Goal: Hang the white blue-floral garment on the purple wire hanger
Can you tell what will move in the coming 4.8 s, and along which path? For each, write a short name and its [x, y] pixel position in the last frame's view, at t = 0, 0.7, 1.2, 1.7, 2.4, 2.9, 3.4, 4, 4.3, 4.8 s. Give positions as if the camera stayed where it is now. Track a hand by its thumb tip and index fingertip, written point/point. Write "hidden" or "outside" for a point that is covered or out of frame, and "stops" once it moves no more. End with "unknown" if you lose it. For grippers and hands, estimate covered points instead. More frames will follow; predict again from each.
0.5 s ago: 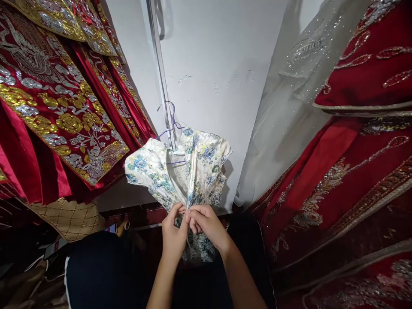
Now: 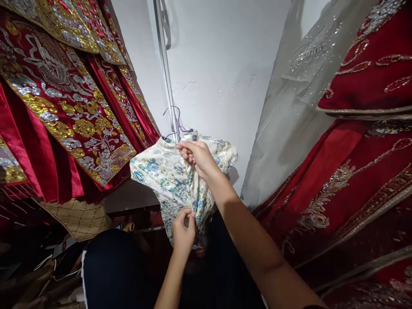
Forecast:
white blue-floral garment: [184, 187] [173, 186] [180, 187] [180, 183] [174, 229] [170, 221] [187, 218] [175, 195] [177, 198] [194, 194]
purple wire hanger: [176, 134] [176, 134] [176, 134] [176, 134] [176, 134] [176, 134] [176, 134] [176, 134] [182, 148] [177, 136]
left hand: [194, 213]/[195, 214] [160, 142]/[164, 148] [177, 153]/[175, 155] [130, 175]/[133, 179] [170, 178]/[171, 177] [163, 174]/[163, 171] [155, 209]/[154, 214] [137, 172]/[139, 173] [146, 159]/[152, 147] [148, 151]/[154, 147]
right hand: [182, 143]/[179, 149] [185, 165]/[186, 173] [179, 152]/[182, 160] [182, 178]/[184, 185] [170, 193]/[167, 191] [159, 190]/[162, 185] [195, 170]/[194, 161] [198, 161]/[204, 165] [192, 171]/[195, 173] [226, 146]/[223, 145]

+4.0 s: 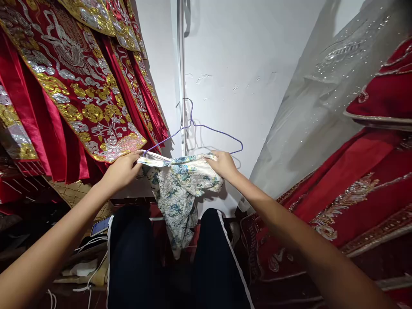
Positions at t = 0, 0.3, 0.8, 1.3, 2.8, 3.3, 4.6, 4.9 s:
white blue-floral garment: [179, 191] [181, 194] [198, 191] [193, 186] [188, 191] [185, 183] [187, 188] [183, 181]
purple wire hanger: [192, 138] [190, 143] [187, 132] [187, 132] hidden [181, 139] [180, 128] [180, 128]
left hand: [143, 163]/[145, 165] [154, 151]/[160, 140] [156, 144]/[162, 140] [155, 136]/[149, 140] [178, 184]/[178, 184] [183, 191]/[187, 190] [186, 154]/[179, 151] [182, 155]/[173, 143]
right hand: [205, 159]/[210, 164] [199, 168]/[201, 171] [236, 146]/[234, 145] [242, 132]/[226, 146] unknown

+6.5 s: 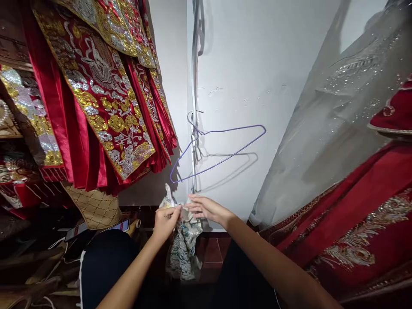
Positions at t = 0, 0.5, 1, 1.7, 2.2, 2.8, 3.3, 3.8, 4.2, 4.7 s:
white blue-floral garment: [183, 236] [189, 238] [206, 220] [195, 196] [202, 186] [196, 197] [188, 227] [190, 197] [194, 190] [193, 194]
purple wire hanger: [209, 149] [209, 149] [209, 149] [206, 147] [194, 134] [194, 141] [168, 172] [219, 148] [196, 148] [197, 150]
left hand: [181, 206]/[182, 218] [184, 215]/[184, 203] [190, 217]/[185, 222] [175, 161]/[180, 159] [166, 146]/[165, 149] [163, 147]/[157, 157] [183, 167]/[180, 173] [169, 178]/[182, 182] [186, 197]/[181, 192] [189, 218]/[186, 208]
right hand: [190, 196]/[187, 198] [194, 208]/[191, 205] [211, 169]/[212, 166] [219, 165]/[219, 173] [247, 140]/[242, 144] [258, 139]/[232, 143] [198, 199]/[195, 174] [224, 173]/[232, 153] [217, 174]/[219, 151] [195, 205]/[199, 218]

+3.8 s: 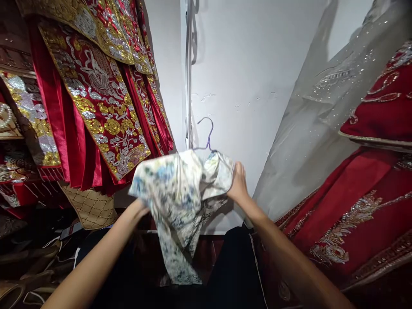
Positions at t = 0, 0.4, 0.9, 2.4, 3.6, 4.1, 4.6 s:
white blue-floral garment: [182, 199] [186, 192] [185, 196] [190, 198] [191, 194] [184, 194] [194, 235]
purple wire hanger: [209, 153] [187, 153] stops
left hand: [161, 181]/[174, 185] [179, 200]/[175, 195] [181, 220]/[179, 211] [190, 235]/[191, 241] [196, 157]/[198, 155] [131, 178]/[135, 188] [198, 185]/[199, 190]
right hand: [215, 176]/[222, 157] [207, 178]/[209, 156] [186, 208]/[189, 220] [190, 229]/[192, 240] [196, 156]/[195, 161] [194, 198]/[193, 206] [209, 196]/[193, 198]

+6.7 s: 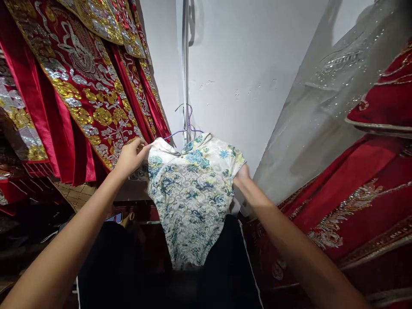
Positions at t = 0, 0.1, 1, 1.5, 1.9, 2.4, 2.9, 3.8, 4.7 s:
white blue-floral garment: [191, 193] [191, 194] [191, 212] [147, 233] [168, 206] [193, 194] [183, 188] [186, 194] [182, 191]
purple wire hanger: [185, 136] [185, 136] [172, 170] [168, 186] [167, 156] [196, 143] [181, 134] [191, 144] [188, 145]
left hand: [152, 148]/[151, 147] [149, 148]/[149, 151] [150, 155]/[159, 162] [144, 134]/[144, 170] [127, 147]/[147, 154] [166, 189]/[168, 184] [163, 192]/[159, 185] [171, 202]/[168, 195] [169, 222]/[166, 214]
right hand: [233, 147]/[222, 150] [240, 146]/[228, 153] [221, 179]/[221, 194] [209, 176]/[207, 165] [218, 137]/[215, 144] [250, 137]/[244, 142] [247, 125]/[236, 134] [246, 140]/[239, 146] [192, 213]/[193, 224]

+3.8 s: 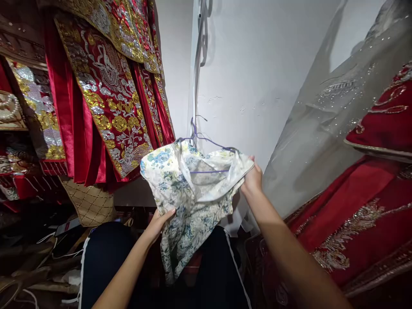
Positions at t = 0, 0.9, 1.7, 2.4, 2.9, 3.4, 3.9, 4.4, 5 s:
white blue-floral garment: [190, 202] [186, 198] [191, 197] [199, 198] [195, 193] [178, 190] [193, 209] [200, 242] [198, 225]
left hand: [174, 209]/[171, 201] [171, 229]/[168, 221] [190, 240]/[185, 226] [211, 241]/[204, 248] [200, 163]/[201, 162] [131, 170]/[136, 173] [170, 208]/[171, 214] [214, 226]/[221, 225] [176, 216]/[170, 225]
right hand: [251, 152]/[244, 158] [195, 221]/[196, 232] [191, 241]/[191, 249] [202, 158]/[194, 163] [202, 164]/[199, 171] [187, 212]/[183, 221] [193, 225]/[195, 240] [217, 206]/[201, 213] [220, 177]/[217, 170]

